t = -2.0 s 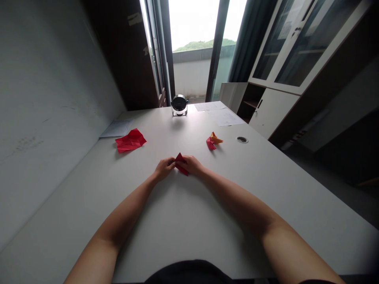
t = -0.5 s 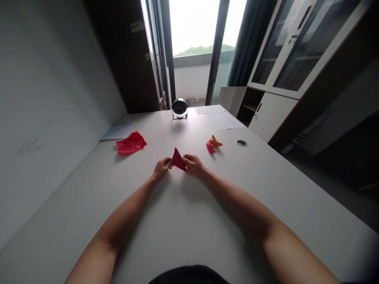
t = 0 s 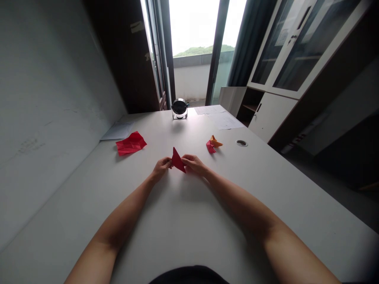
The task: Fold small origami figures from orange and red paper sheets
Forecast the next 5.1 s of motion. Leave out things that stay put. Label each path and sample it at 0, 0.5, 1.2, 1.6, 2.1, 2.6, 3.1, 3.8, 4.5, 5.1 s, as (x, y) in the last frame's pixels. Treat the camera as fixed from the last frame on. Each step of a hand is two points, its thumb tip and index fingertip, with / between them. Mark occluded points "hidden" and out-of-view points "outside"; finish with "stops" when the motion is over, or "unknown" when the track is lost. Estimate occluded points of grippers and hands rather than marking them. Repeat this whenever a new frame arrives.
small folded red origami paper: (178, 161) (176, 161) (176, 160) (177, 160) (177, 161) (179, 163) (180, 163) (181, 167) stops

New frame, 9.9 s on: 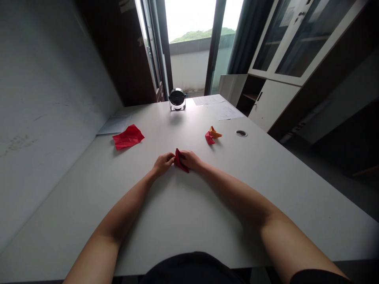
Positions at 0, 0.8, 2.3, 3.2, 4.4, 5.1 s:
small folded red origami paper: (180, 162) (180, 161) (181, 160) (179, 154) stops
left hand: (175, 158)/(177, 160) (175, 159)/(177, 159) (175, 159)/(177, 160) (174, 158)/(175, 159) (171, 153)/(172, 153) (174, 155)/(174, 151)
right hand: (179, 159)/(178, 160) (179, 158)/(179, 161) (180, 157)/(180, 160) (180, 152)/(181, 156) (181, 151)/(178, 153) (183, 152)/(185, 152)

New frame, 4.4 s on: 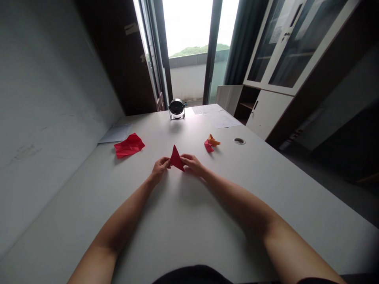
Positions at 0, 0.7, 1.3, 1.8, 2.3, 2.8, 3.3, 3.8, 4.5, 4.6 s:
small folded red origami paper: (176, 159) (177, 160) (178, 159) (175, 162) (175, 161) (175, 161) (176, 166) stops

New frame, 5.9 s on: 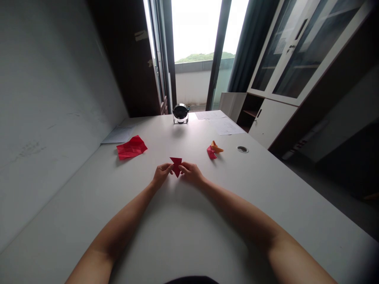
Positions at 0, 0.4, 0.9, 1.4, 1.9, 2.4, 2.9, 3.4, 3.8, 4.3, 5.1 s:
right hand: (180, 167)/(179, 169) (180, 168)/(178, 168) (183, 165)/(181, 158) (180, 167)/(178, 164) (180, 168)/(179, 169) (180, 168)/(180, 170) (185, 163)/(185, 163) (180, 167)/(181, 170) (179, 169)/(178, 170) stops

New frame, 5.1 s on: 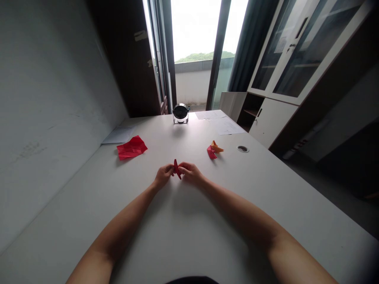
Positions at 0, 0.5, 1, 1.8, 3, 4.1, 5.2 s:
right hand: (179, 169)/(177, 171) (183, 167)/(180, 169) (183, 169)/(181, 169) (186, 168)/(181, 169) (182, 167)/(179, 163) (180, 168)/(179, 165) (182, 166)/(182, 169)

